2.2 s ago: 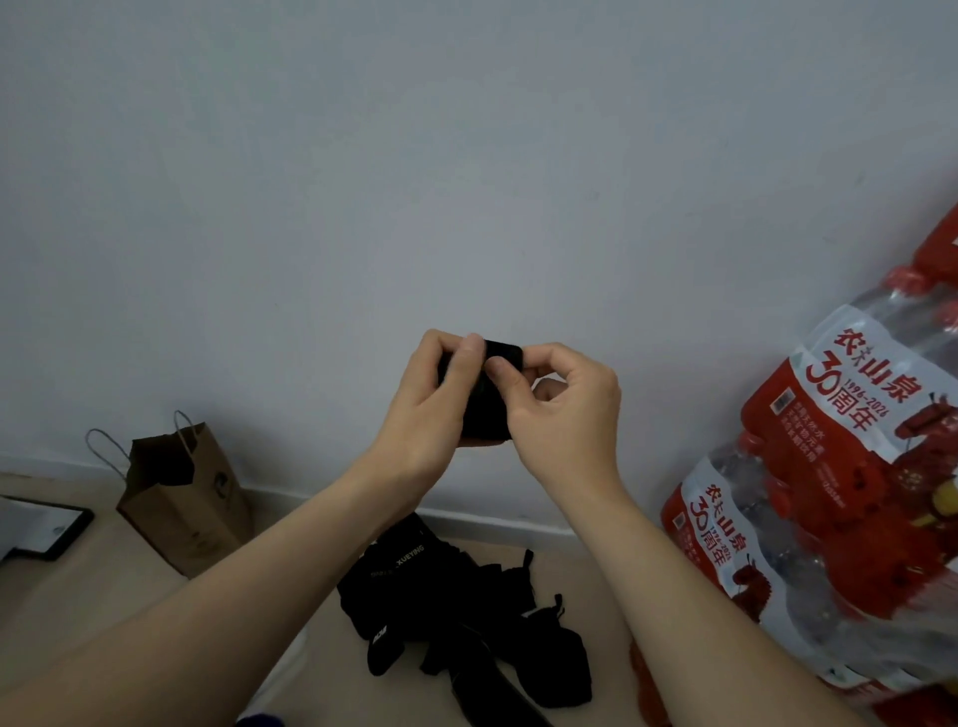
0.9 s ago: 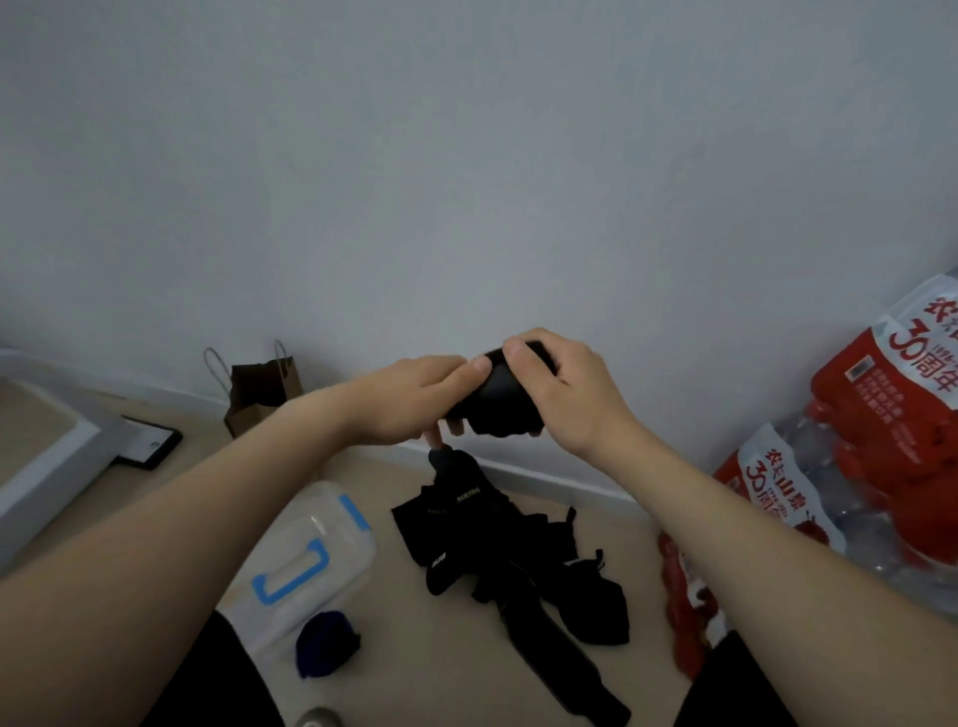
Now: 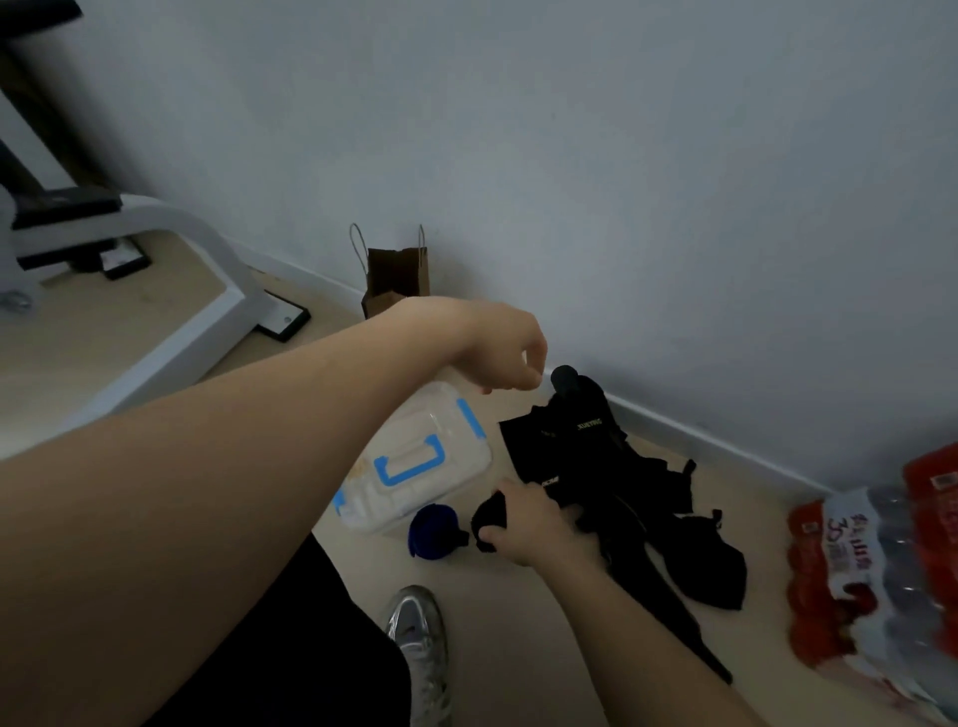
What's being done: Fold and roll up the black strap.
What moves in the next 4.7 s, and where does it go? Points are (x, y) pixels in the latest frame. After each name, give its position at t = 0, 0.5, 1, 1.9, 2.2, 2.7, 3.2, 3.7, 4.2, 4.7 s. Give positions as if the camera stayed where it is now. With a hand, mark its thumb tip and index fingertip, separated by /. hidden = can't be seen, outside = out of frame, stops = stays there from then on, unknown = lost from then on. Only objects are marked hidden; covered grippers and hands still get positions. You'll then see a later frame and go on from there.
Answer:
rolled black strap: (491, 520) (476, 506) stops
black wrist strap with white logo: hidden hidden (556, 490) (624, 445) (712, 394) (708, 414) (732, 455) (740, 453) (758, 450) (741, 467)
left hand: (542, 373)/(538, 374) (552, 371)/(546, 376) (608, 390)/(597, 400) (591, 370)/(588, 381) (640, 377)/(635, 369) (724, 311)/(735, 351) (810, 462)/(823, 447) (710, 500)/(685, 477) (686, 460)/(633, 450) (701, 469)/(713, 452)
right hand: (482, 530)/(500, 500) (505, 524)/(498, 490) (557, 505)/(565, 485) (635, 411)/(643, 433) (770, 287)/(794, 325) (772, 410)/(801, 455) (850, 377)/(829, 379) (912, 352)/(952, 328) (946, 326)/(936, 343) (923, 417)/(918, 389)

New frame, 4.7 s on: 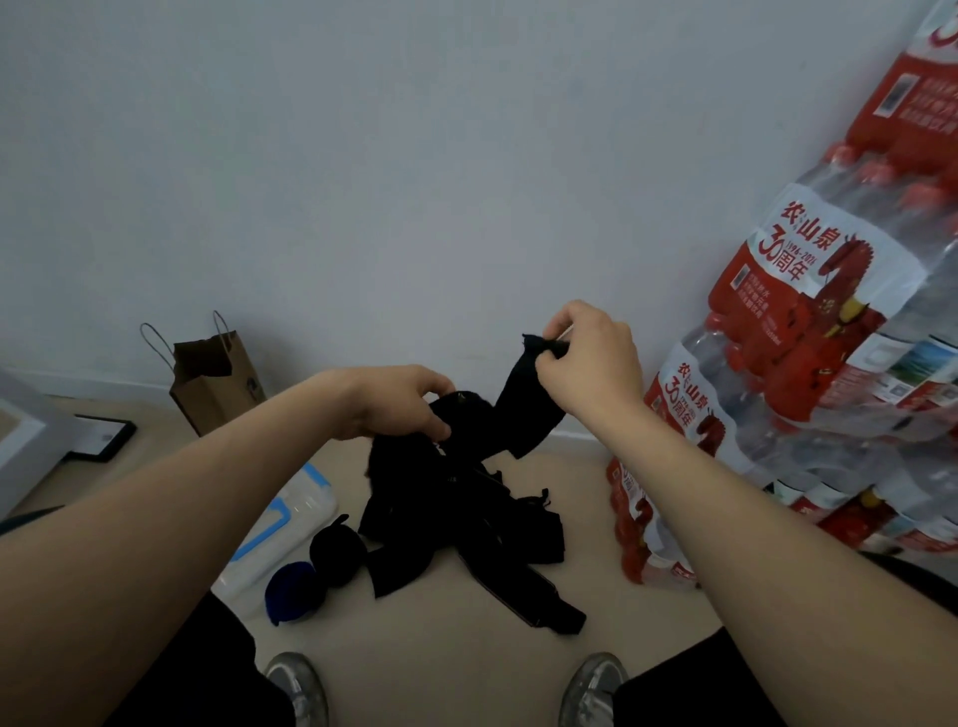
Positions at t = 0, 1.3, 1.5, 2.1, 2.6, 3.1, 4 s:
black wrist strap with white logo: (467, 424) (438, 642) (440, 646) (442, 644) (448, 645) (421, 635) (417, 595)
black wrist strap with white logo: (534, 532) (534, 532) (528, 523) (521, 523) (511, 458) (522, 496) (537, 594)
black strap with gray edging: (516, 585) (494, 555) (485, 582) stops
left hand: (443, 435)/(453, 421) (431, 592)/(433, 597) (433, 586)/(438, 592) (440, 568)/(443, 579) (488, 556)/(478, 470) (457, 560)/(453, 573) (460, 556)/(465, 541)
right hand: (556, 356)/(545, 339) (513, 625)/(538, 581) (522, 573)/(555, 538) (551, 558)/(535, 550) (547, 427)/(538, 396) (600, 429)/(629, 389) (617, 517)/(609, 505)

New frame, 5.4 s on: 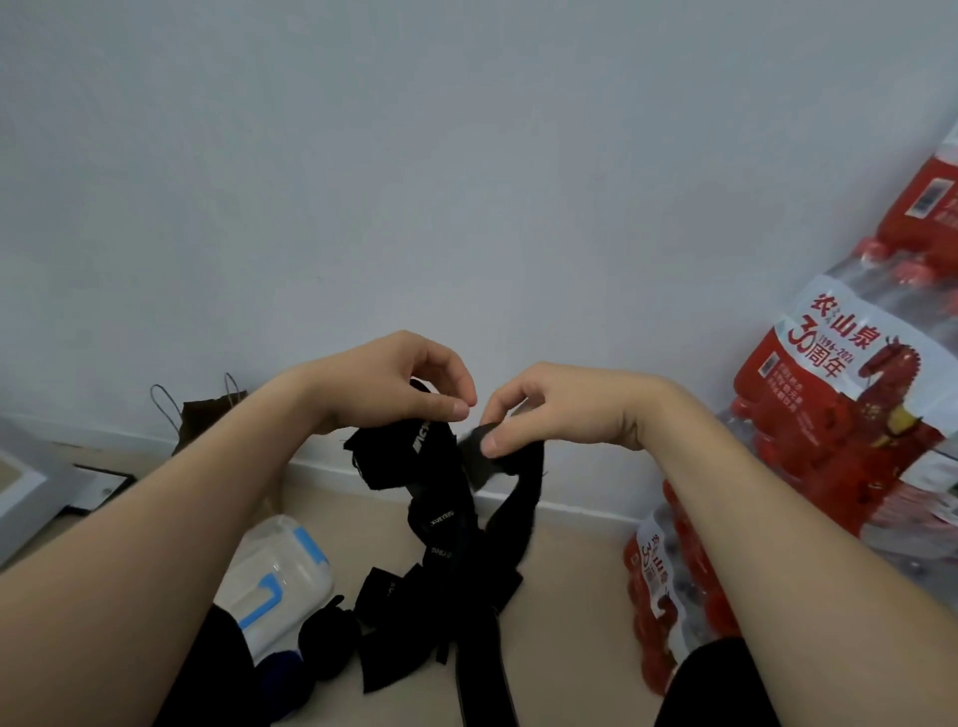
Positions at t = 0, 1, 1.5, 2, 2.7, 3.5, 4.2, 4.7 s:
black wrist strap with white logo: (419, 465) (534, 466) (466, 447) (463, 454) (444, 468) (471, 446) (465, 463) (496, 462)
black wrist strap with white logo: (516, 502) (594, 489) (573, 510) (592, 519) (584, 488) (545, 472) (557, 399) (551, 373)
left hand: (464, 410)/(469, 405) (430, 383)/(477, 349) (474, 333)/(478, 338) (488, 384)/(487, 360) (519, 412)/(477, 420) (511, 320)/(523, 354) (479, 338)/(510, 371) (495, 338)/(522, 376)
right hand: (490, 455)/(482, 450) (509, 408)/(520, 410) (522, 455)/(506, 418) (521, 359)/(527, 388) (541, 317)/(537, 340) (523, 395)/(510, 416) (555, 356)/(546, 346) (545, 394)/(525, 354)

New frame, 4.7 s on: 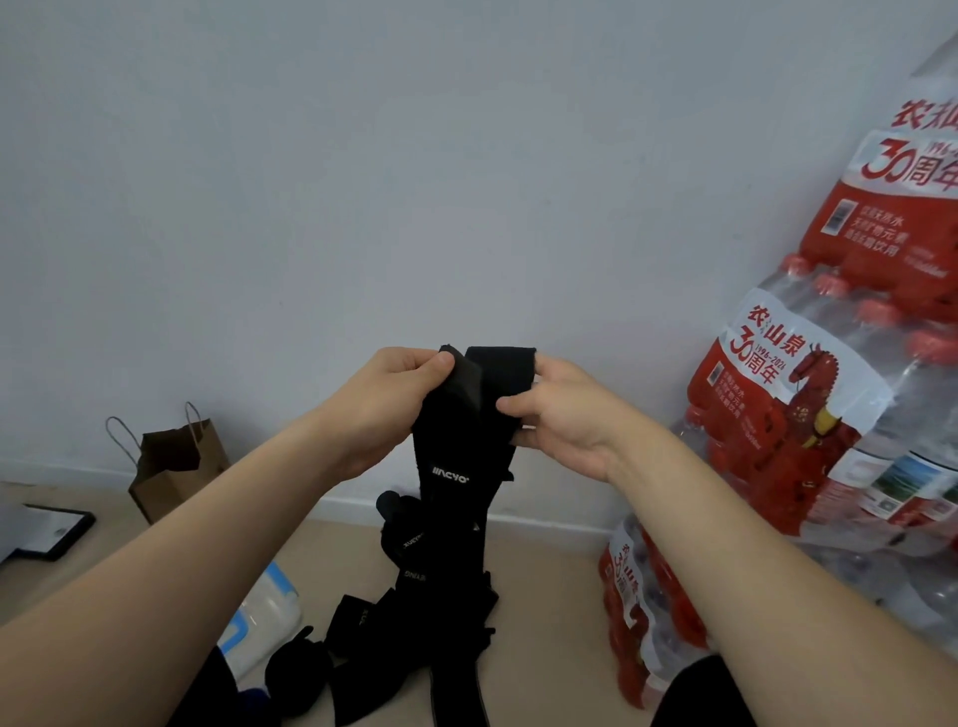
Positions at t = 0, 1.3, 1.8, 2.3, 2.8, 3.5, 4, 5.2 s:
black wrist strap with white logo: (452, 480) (465, 526) (428, 567) (429, 674) outside outside outside outside
black wrist strap with white logo: (504, 390) (516, 471) (553, 571) (571, 665) (483, 610) (486, 510) (463, 597) (400, 530)
left hand: (448, 358)/(475, 394) (468, 427)/(505, 351) (446, 443)/(500, 442) (436, 556)/(488, 558) (431, 529)/(468, 517) (406, 619)/(420, 644) outside (389, 461)/(395, 452)
right hand: (499, 410)/(480, 372) (487, 353)/(467, 352) (497, 490)/(522, 478) (515, 553)/(529, 556) (439, 500)/(445, 519) (491, 472)/(463, 468) (439, 519)/(451, 522) (420, 490)/(409, 454)

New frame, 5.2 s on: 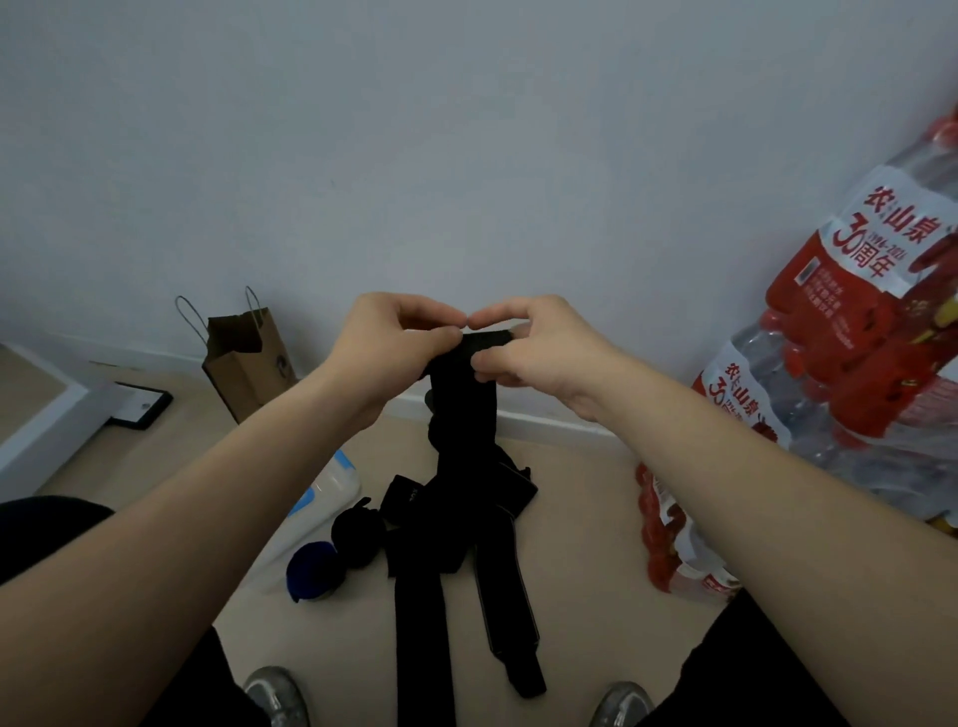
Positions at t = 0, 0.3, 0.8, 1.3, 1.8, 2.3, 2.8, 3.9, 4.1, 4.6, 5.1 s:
black wrist strap with white logo: (424, 637) (421, 631) (422, 629) (423, 627) (428, 632) (433, 624) (440, 630) (449, 628) (454, 628) (447, 638) (420, 643)
black wrist strap with white logo: (464, 405) (465, 397) (466, 385) (464, 390) (462, 397) (462, 398) (466, 400) (456, 407) (454, 407) (464, 420) (459, 418)
left hand: (454, 338)/(460, 329) (461, 338)/(468, 328) (464, 318)/(471, 303) (460, 338)/(455, 308) (455, 347)/(454, 322) (456, 326)/(451, 338) (460, 339)/(441, 350) (447, 358)/(460, 363) (447, 377)/(455, 359) (448, 394)/(465, 388) (445, 393)/(451, 376)
right hand: (484, 368)/(473, 334) (486, 341)/(482, 330) (497, 313)/(489, 295) (488, 332)/(484, 310) (484, 348)/(483, 328) (478, 348)/(479, 327) (472, 362)/(480, 341) (463, 375)/(474, 346) (469, 335)/(474, 356) (465, 393)/(477, 359) (468, 368)/(463, 362)

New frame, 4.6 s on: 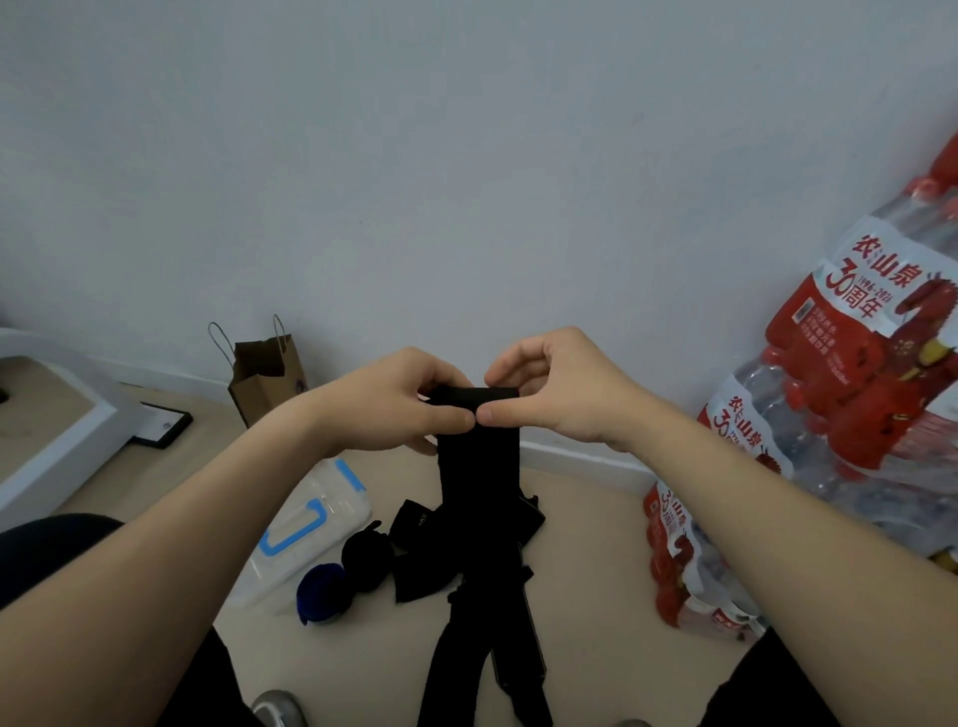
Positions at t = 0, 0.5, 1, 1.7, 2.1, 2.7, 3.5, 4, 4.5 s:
black wrist strap with white logo: (457, 660) (431, 664) (459, 671) (446, 681) (446, 681) (444, 691) (438, 624) (473, 514) (547, 492)
black wrist strap with white logo: (479, 442) (474, 441) (473, 430) (455, 439) (440, 497) (431, 513) (421, 457) (426, 374) (417, 291)
left hand: (465, 418)/(480, 412) (462, 417)/(467, 401) (467, 405)/(467, 385) (465, 403)/(470, 388) (428, 498)/(428, 468) (430, 519)/(433, 492) (424, 458)/(428, 430) (428, 349)/(425, 321) (411, 264)/(408, 227)
right hand: (481, 417)/(493, 385) (484, 394)/(479, 389) (488, 377)/(482, 382) (482, 387)/(480, 369) (480, 492)/(493, 490) (448, 641)/(467, 603) (463, 554)/(446, 541) (473, 447)/(484, 442) (519, 343)/(519, 337)

